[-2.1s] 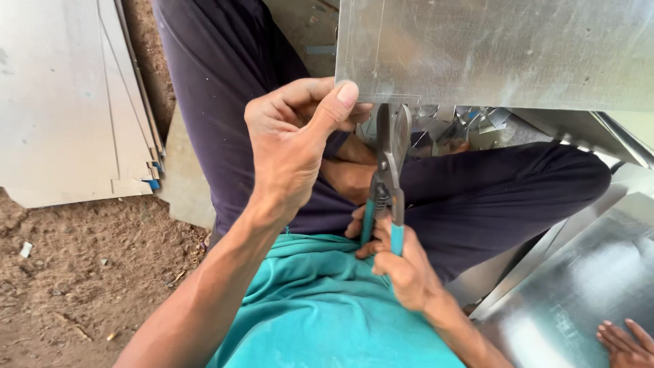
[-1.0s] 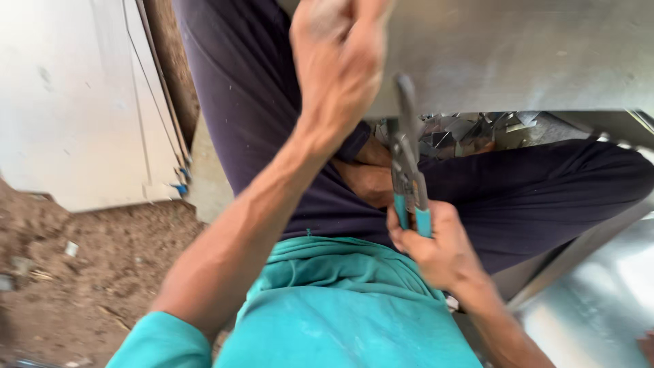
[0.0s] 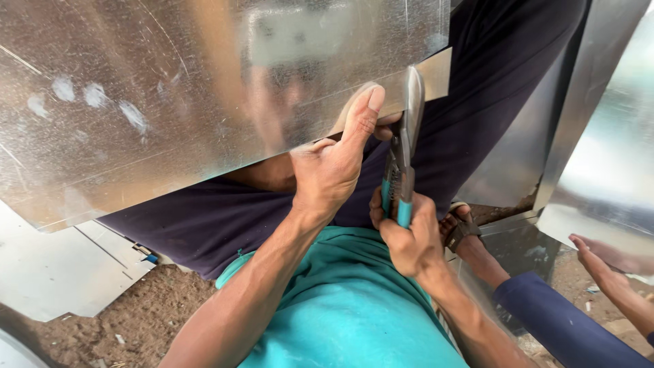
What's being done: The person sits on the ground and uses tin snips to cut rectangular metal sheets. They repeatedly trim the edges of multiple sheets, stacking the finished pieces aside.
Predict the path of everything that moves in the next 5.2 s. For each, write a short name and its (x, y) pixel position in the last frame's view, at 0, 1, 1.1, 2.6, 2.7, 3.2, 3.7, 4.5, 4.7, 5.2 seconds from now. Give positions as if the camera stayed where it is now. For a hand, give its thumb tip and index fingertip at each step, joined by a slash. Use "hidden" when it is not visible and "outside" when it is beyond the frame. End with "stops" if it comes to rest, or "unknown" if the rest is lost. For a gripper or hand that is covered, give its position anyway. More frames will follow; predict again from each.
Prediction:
tin snips with teal handles: (403, 153) (407, 167) (365, 168) (442, 155) (425, 142) (408, 131) (419, 141) (389, 100) (391, 130) (357, 149)
rectangular metal sheet: (204, 87) (311, 12) (297, 4) (210, 40) (208, 49) (209, 56) (170, 52) outside stops
left hand: (375, 110)/(378, 90) (158, 134)/(168, 120) (202, 129)/(213, 117) (373, 74)/(374, 60) (375, 75)/(377, 57) (373, 83)/(374, 64) (360, 70)/(366, 66) (47, 24)/outside outside (118, 49)/(120, 32)
right hand: (383, 224)/(374, 211) (413, 233)/(397, 221) (393, 245)/(369, 217) (402, 234)/(389, 187) (392, 224)/(378, 179) (396, 207)/(382, 181) (442, 187)/(441, 178) (396, 174)/(388, 164) (385, 191)/(373, 182) (371, 214)/(356, 198)

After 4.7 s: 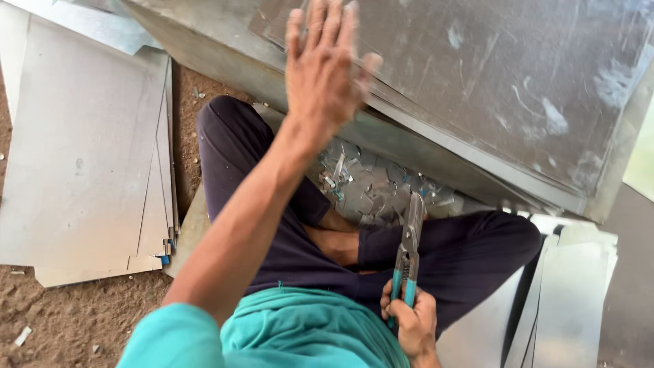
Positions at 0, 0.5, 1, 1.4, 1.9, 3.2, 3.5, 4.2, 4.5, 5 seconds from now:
tin snips with teal handles: (409, 256) (388, 254) (358, 211) (361, 209) (368, 222) (403, 240) (430, 262) (373, 241) (363, 221) (374, 218)
rectangular metal sheet: (475, 72) (449, 88) (402, 100) (389, 107) (377, 103) (400, 121) (359, 119) (406, 123) (399, 120) (401, 125)
left hand: (376, 59)/(352, 3) (340, 134)/(340, 129) (326, 159)/(330, 158) (324, 157)/(330, 157) (334, 86)/(327, 120) (418, 164)/(404, 165) (417, 203)/(407, 187) (328, 168)/(330, 165) (330, 166)/(336, 165) (336, 170)/(339, 170)
right hand: (388, 298)/(380, 288) (382, 305)/(370, 291) (349, 275)/(332, 242) (356, 268)/(341, 250) (374, 273)/(364, 269) (415, 282)/(417, 276) (406, 295)/(401, 286) (369, 300)/(353, 275) (354, 281)/(343, 246) (370, 273)/(358, 262)

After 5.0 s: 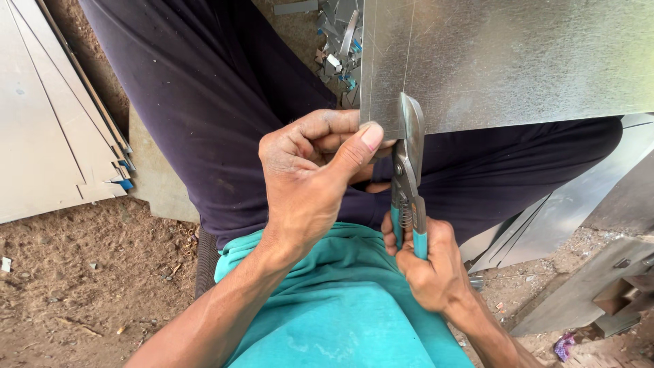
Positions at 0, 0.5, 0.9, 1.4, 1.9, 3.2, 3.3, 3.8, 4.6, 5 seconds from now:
tin snips with teal handles: (408, 176) (446, 211) (461, 175) (462, 170) (482, 192) (384, 133) (388, 136) (388, 154) (450, 182) (454, 177)
rectangular metal sheet: (506, 61) (488, 56) (354, 41) (357, 47) (340, 23) (470, 24) (471, 30) (491, 29) (374, 39) (393, 46)
left hand: (366, 140)/(369, 132) (457, 43)/(432, 100) (474, 124)/(467, 107) (481, 121)/(473, 105) (523, 112)/(513, 102) (348, 83)/(342, 83) (350, 88)/(343, 88) outside/(335, 41) (470, 131)/(462, 119) (502, 120)/(487, 107)
right hand: (405, 254)/(388, 237) (448, 269)/(426, 233) (433, 247)/(420, 203) (430, 228)/(420, 210) (463, 225)/(458, 220) (383, 223)/(360, 186) (388, 217)/(367, 193) (409, 226)/(385, 205) (421, 244)/(412, 205) (425, 216)/(417, 212)

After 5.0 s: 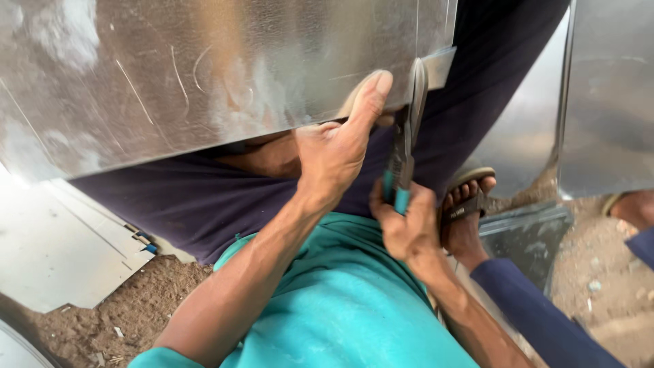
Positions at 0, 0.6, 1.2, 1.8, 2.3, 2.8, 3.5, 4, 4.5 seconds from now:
tin snips with teal handles: (408, 141) (413, 154) (337, 165) (337, 138) (390, 165) (399, 123) (402, 121) (419, 133) (406, 131)
rectangular metal sheet: (215, 72) hidden outside outside hidden (172, 23) outside outside hidden
left hand: (380, 76)/(376, 62) (281, 112)/(280, 94) (223, 131)/(230, 123) (229, 127)/(236, 126) (229, 60)/(256, 107) (370, 70)/(367, 53) (315, 50)/(316, 41) (310, 77)/(305, 70) (266, 101)/(262, 69)
right hand: (387, 196)/(382, 193) (419, 213)/(411, 208) (355, 246)/(335, 210) (358, 212)/(344, 204) (398, 225)/(376, 195) (383, 198)/(367, 159) (416, 154)/(419, 150) (417, 191)/(410, 186) (414, 192)/(405, 186)

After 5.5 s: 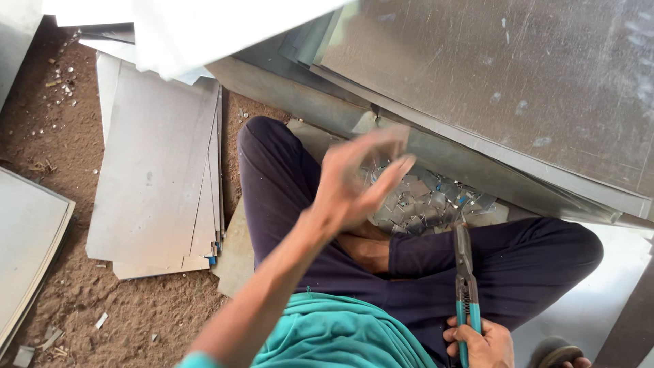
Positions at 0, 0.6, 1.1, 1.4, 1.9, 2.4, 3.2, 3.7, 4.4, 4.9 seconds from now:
tin snips with teal handles: (465, 281) (474, 287) (457, 293) (455, 287) (457, 274) (424, 246) (431, 249) (462, 285) (458, 266) (466, 263)
rectangular metal sheet: (501, 74) (501, 74) (501, 74) (520, 79) (525, 123) (490, 140) (477, 150) (376, 138) (363, 157) (364, 145)
left hand: (399, 163)/(394, 132) (387, 92)/(372, 47) (334, 88)/(325, 62) (346, 69)/(338, 72) (396, 183)/(395, 173) (395, 188)/(401, 185) (413, 132)/(404, 156) (434, 203)/(430, 208) (448, 225)/(452, 218) (462, 193)/(458, 193)
right hand: (464, 334)/(455, 328) (473, 338)/(463, 334) (462, 340)/(456, 337) (456, 335)/(450, 332) (433, 312)/(426, 298) (414, 313)/(395, 274) (422, 304)/(411, 296) (433, 338)/(424, 304) (438, 318)/(428, 299) (462, 308)/(462, 303)

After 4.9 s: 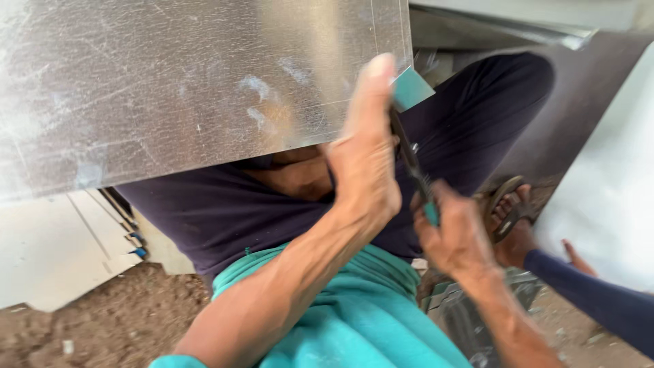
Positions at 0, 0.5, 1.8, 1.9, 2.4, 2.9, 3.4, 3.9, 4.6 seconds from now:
tin snips with teal handles: (412, 164) (421, 184) (352, 170) (356, 167) (406, 163) (415, 157) (446, 176) (397, 169) (295, 145)
rectangular metal sheet: (199, 84) (134, 121) (357, 29) (363, 35) (237, 83) (243, 84) (215, 77) (264, 35) (333, 5)
left hand: (375, 94)/(372, 87) (40, 176)/(68, 129) (211, 86)/(231, 124) (211, 60)/(240, 97) (390, 110)/(387, 101) (400, 106)/(399, 94) (404, 117)/(406, 107) (79, 116)/(106, 109) (199, 114)/(211, 105)
right hand: (422, 218)/(420, 210) (420, 243)/(411, 237) (377, 230)/(370, 228) (389, 231)/(375, 225) (390, 238)/(378, 197) (395, 217)/(387, 207) (421, 223)/(413, 216) (397, 226)/(388, 223) (314, 228)/(292, 197)

